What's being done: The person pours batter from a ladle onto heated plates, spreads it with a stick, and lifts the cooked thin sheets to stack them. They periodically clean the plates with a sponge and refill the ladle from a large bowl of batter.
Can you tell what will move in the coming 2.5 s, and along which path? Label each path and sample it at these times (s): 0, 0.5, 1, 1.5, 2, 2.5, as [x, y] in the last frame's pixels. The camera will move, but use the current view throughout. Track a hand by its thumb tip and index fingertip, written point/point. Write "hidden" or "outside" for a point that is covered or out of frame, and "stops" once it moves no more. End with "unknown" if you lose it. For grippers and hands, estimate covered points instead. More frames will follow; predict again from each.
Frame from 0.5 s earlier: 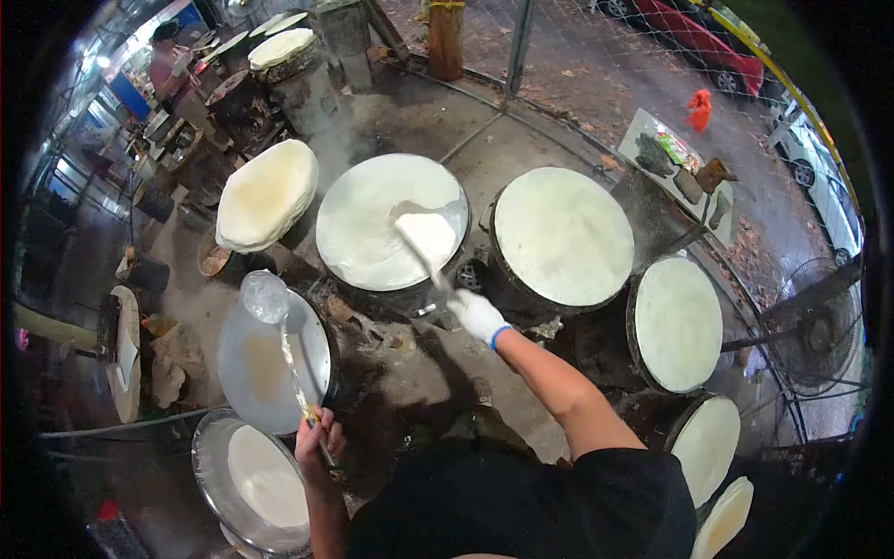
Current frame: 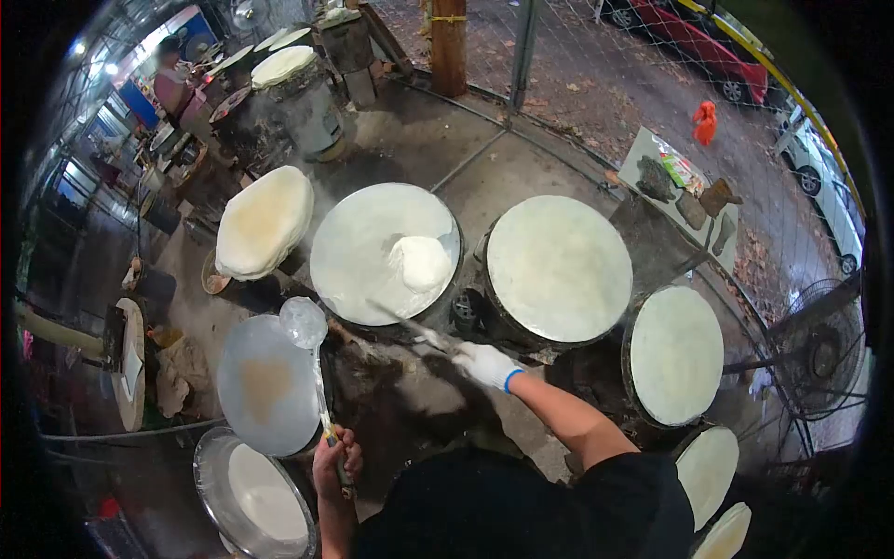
long-handled metal ladle: [317, 375] [312, 372] [343, 368] [348, 350] [351, 302] [290, 367]
long flat spreading stick: [426, 334] [444, 280] [414, 263] [419, 248] [405, 294] [393, 299]
left hand: [337, 443]/[338, 431] [323, 431]/[325, 422] [343, 417]/[348, 412] [359, 387]/[353, 393] [365, 331]/[368, 334] [305, 401]/[307, 404]
right hand: [458, 346]/[458, 339] [445, 312]/[452, 300] [436, 282]/[437, 274] [438, 272]/[435, 269] [431, 323]/[427, 315] [420, 333]/[418, 317]

